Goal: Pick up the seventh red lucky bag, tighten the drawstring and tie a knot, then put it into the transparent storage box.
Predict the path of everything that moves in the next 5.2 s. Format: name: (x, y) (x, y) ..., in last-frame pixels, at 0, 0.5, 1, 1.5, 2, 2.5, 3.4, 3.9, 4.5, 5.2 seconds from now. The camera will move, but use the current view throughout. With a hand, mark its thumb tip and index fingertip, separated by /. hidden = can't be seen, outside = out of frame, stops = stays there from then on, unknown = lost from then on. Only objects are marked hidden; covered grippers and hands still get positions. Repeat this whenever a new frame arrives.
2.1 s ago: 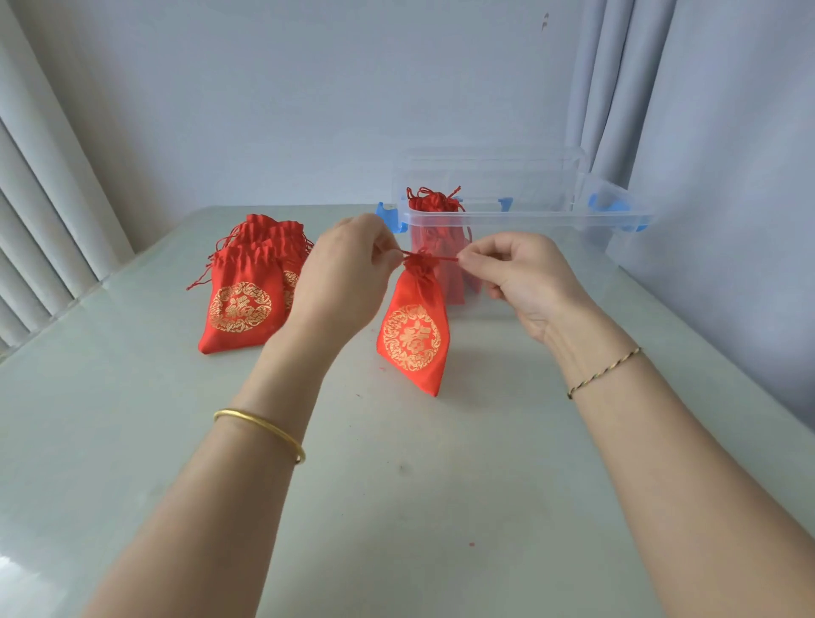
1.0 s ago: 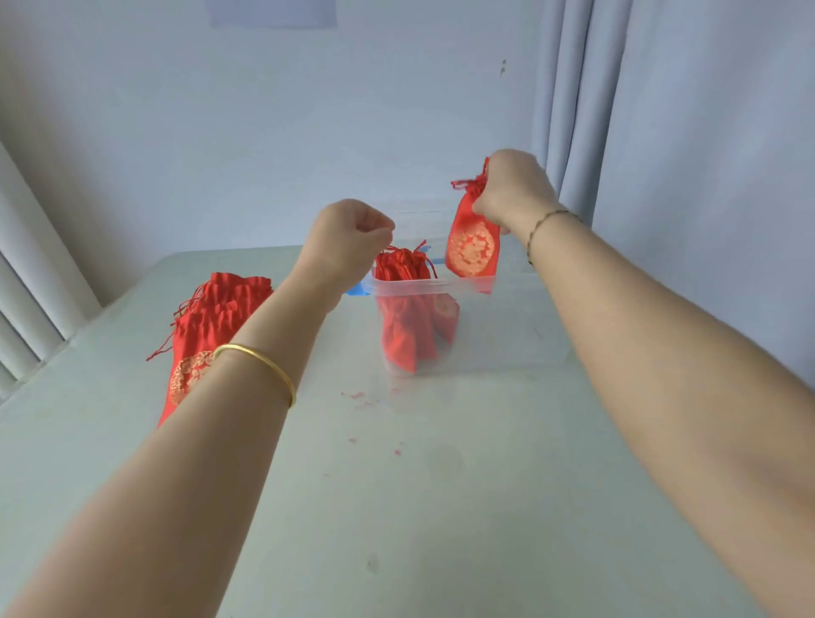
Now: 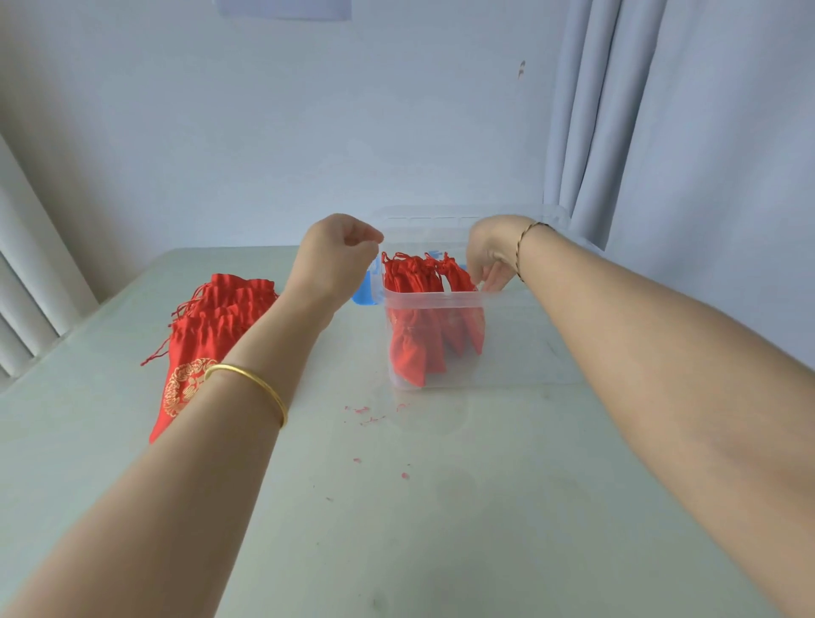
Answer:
red drawstring bag with gold emblem: (190, 373) (216, 364) (245, 364) (392, 428) (394, 420) (394, 420) (382, 383) (385, 451) (388, 458) (394, 467)
left hand: (363, 245)/(379, 236) (203, 363)/(169, 352) (230, 373)/(229, 368) (360, 372)/(365, 363) (351, 364)/(358, 363) (327, 361)/(344, 356) (244, 309)/(230, 343) (368, 298)/(403, 326) (401, 334)/(425, 349) (394, 353)/(435, 325)
right hand: (471, 267)/(470, 262) (316, 310)/(309, 299) (290, 361)/(320, 325) (405, 382)/(403, 364) (466, 371)/(456, 367) (464, 371)/(466, 377) (512, 321)/(524, 337) (465, 283)/(454, 314) (424, 314)/(403, 358) (416, 337)/(395, 350)

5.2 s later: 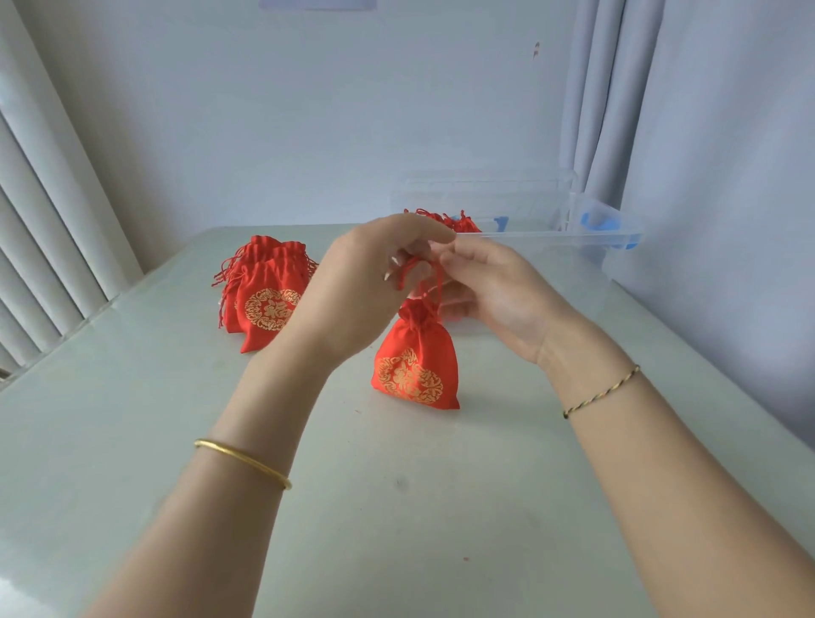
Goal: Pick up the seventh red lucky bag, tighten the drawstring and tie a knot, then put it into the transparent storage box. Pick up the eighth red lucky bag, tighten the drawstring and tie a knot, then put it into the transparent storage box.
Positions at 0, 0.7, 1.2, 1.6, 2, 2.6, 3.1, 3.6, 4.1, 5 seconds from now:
red drawstring bag with gold emblem: (416, 361) (417, 359) (426, 339) (414, 363) (412, 366) (410, 363) (417, 353) (418, 341) (441, 337) (505, 261)
left hand: (416, 264)/(452, 236) (397, 248)/(410, 261) (346, 241)/(354, 268) (419, 263)/(428, 282) (428, 276)/(429, 293) (406, 266)/(406, 273) (423, 267)/(431, 258) (397, 262)/(394, 269) (427, 251)/(429, 261) (367, 191)/(382, 177)
right hand: (436, 256)/(417, 264) (462, 235)/(467, 267) (476, 253)/(488, 278) (472, 218)/(479, 252) (457, 241)/(444, 268) (413, 287)/(416, 278) (427, 275)/(433, 283) (457, 283)/(466, 282) (433, 301)/(454, 309) (494, 217)/(499, 229)

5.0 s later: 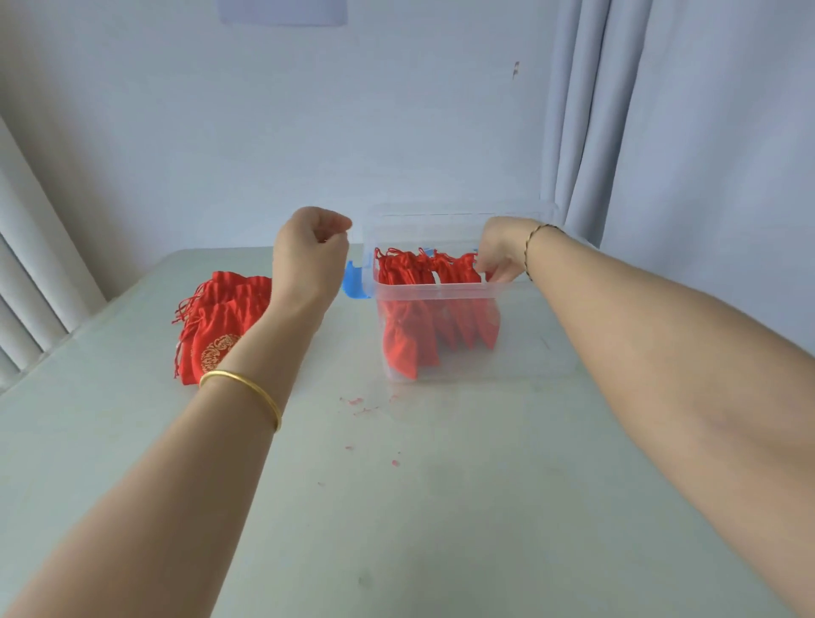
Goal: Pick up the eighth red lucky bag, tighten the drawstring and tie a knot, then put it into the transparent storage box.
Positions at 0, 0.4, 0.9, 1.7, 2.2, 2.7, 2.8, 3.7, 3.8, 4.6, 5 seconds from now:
red drawstring bag with gold emblem: (481, 310) (457, 348) (457, 348) (457, 348) (457, 348) (457, 348) (457, 348) hidden hidden hidden hidden
red drawstring bag with gold emblem: (225, 344) (244, 346) (248, 362) (374, 418) (373, 415) (372, 414) (371, 413) (399, 451) (402, 449) (418, 436) (393, 440)
left hand: (330, 237)/(347, 220) (232, 348)/(190, 346) (247, 376)/(234, 380) (351, 354)/(364, 346) (337, 343)/(360, 351) (293, 324)/(304, 400) (261, 316)/(278, 402) (421, 338)/(428, 366) (406, 326)/(415, 352) (400, 362)/(422, 342) (389, 333)/(413, 297)
right hand: (472, 254)/(477, 267) (409, 250)/(388, 239) (348, 369)/(350, 369) (451, 342)/(439, 339) (444, 371)/(439, 374) (462, 342)/(459, 362) (470, 337)/(472, 356) (424, 259)/(402, 289) (433, 272)/(409, 303) (415, 321)/(394, 335) (405, 336)/(384, 344)

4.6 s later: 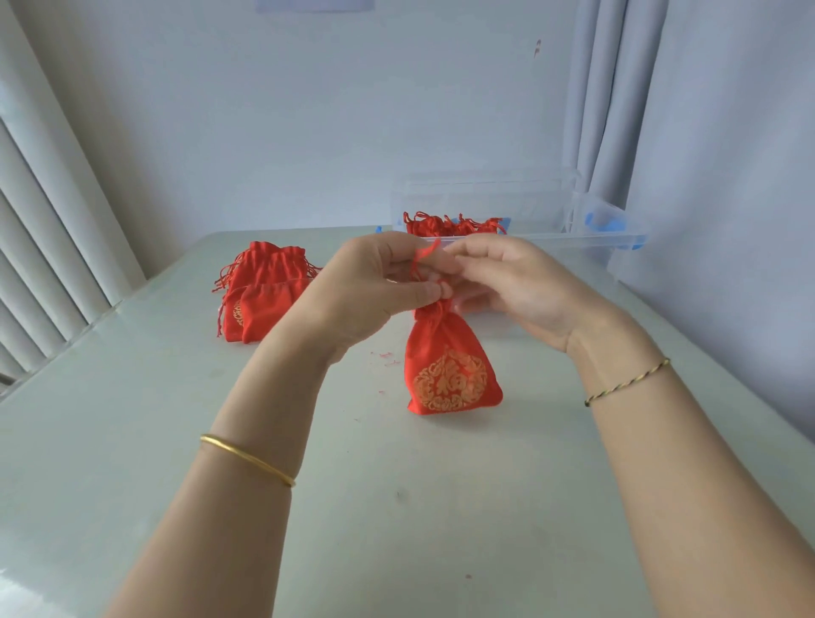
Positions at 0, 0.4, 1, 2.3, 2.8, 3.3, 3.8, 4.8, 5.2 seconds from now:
red drawstring bag with gold emblem: (450, 366) (426, 370) (446, 335) (413, 362) (421, 363) (423, 360) (429, 359) (466, 312) (549, 185)
left hand: (434, 295)/(455, 272) (424, 269)/(447, 233) (405, 255)/(411, 274) (416, 273)/(423, 265) (427, 285)/(431, 260) (421, 279)/(433, 252) (412, 273)/(421, 248) (424, 219)/(426, 186) (398, 202)/(415, 184)
right hand: (447, 260)/(428, 270) (438, 273)/(419, 279) (469, 256)/(480, 275) (436, 281)/(442, 292) (432, 296)/(431, 288) (442, 279)/(439, 286) (444, 290)/(447, 293) (460, 244)/(472, 241) (539, 152)/(540, 146)

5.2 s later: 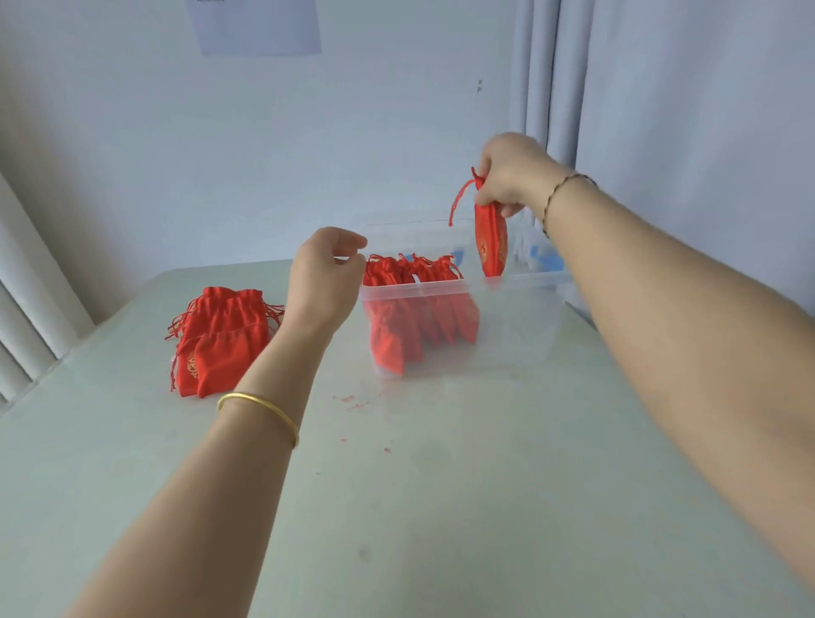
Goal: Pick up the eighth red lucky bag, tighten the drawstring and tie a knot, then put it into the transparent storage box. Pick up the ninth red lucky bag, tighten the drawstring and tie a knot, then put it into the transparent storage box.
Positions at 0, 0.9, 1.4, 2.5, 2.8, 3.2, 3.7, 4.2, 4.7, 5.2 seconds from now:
red drawstring bag with gold emblem: (490, 232) (479, 313) stops
small plain red drawstring bag: (223, 362) (217, 355) (216, 366) (370, 410) (375, 407) (365, 408) (378, 396) (369, 455) (368, 443) (383, 431)
left hand: (348, 255)/(364, 237) (223, 365)/(171, 368) (197, 384)/(182, 368) (360, 377)/(364, 374) (361, 375)/(365, 371) (330, 376)/(336, 379) (284, 357)/(286, 377) (384, 364)/(392, 363) (378, 355)/(383, 361) (383, 378)/(389, 363)
right hand: (481, 199)/(482, 191) (369, 279)/(348, 272) (334, 367)/(328, 365) (416, 403)/(423, 404) (414, 399)/(401, 391) (435, 363)/(434, 380) (475, 364)/(477, 377) (402, 317)/(398, 344) (393, 367)/(396, 378) (400, 380)/(381, 381)

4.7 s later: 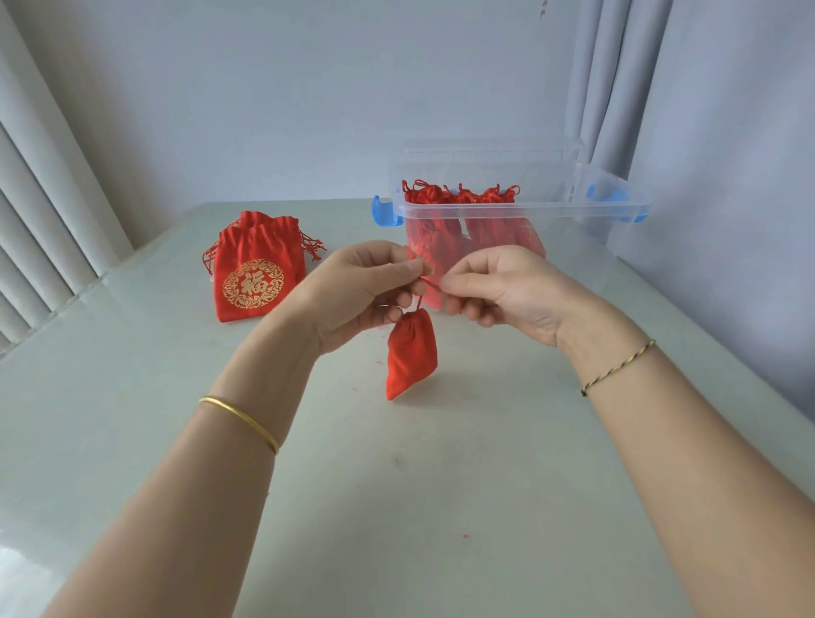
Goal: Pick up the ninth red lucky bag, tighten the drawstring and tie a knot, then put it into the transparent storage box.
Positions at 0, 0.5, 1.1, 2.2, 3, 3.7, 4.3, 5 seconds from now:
small plain red drawstring bag: (411, 353) (427, 344) (419, 341) (415, 355) (426, 342) (419, 340) (420, 333) (424, 338)
left hand: (425, 269)/(430, 275) (428, 294)/(437, 277) (419, 275)/(435, 266) (440, 297)/(436, 304) (413, 275)/(412, 288) (409, 296)/(400, 272) (420, 285)/(423, 285) (397, 293)/(402, 300)
right hand: (438, 285)/(442, 296) (444, 300)/(425, 297) (436, 282)/(427, 294) (441, 244)/(440, 268) (407, 297)/(418, 282) (424, 288)/(421, 294) (425, 286)/(437, 291) (459, 309)/(458, 306)

